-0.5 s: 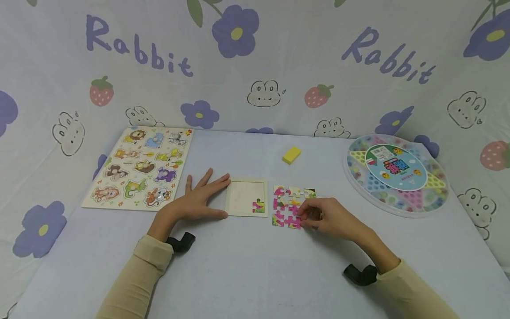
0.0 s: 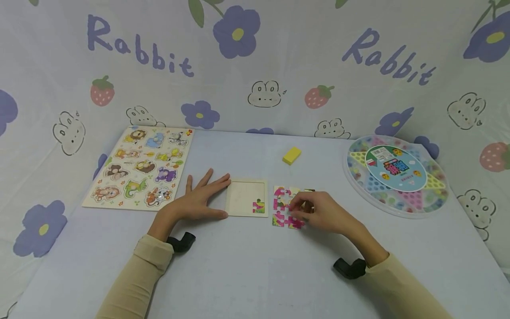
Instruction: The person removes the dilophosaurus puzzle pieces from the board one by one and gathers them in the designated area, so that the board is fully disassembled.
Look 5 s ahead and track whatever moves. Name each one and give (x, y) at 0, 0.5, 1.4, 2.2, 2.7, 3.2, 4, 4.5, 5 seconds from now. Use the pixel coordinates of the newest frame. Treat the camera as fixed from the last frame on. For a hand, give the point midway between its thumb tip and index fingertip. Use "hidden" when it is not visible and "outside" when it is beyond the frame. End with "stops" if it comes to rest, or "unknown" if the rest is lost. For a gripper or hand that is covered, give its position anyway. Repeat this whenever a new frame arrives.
pink and green corner jigsaw piece: (259, 206) (259, 206) (259, 207) (259, 207) (260, 205) (278, 208) (312, 223) stops
right hand: (291, 209) (270, 200) (263, 201) (265, 199) (267, 197) (283, 199) (313, 212) stops

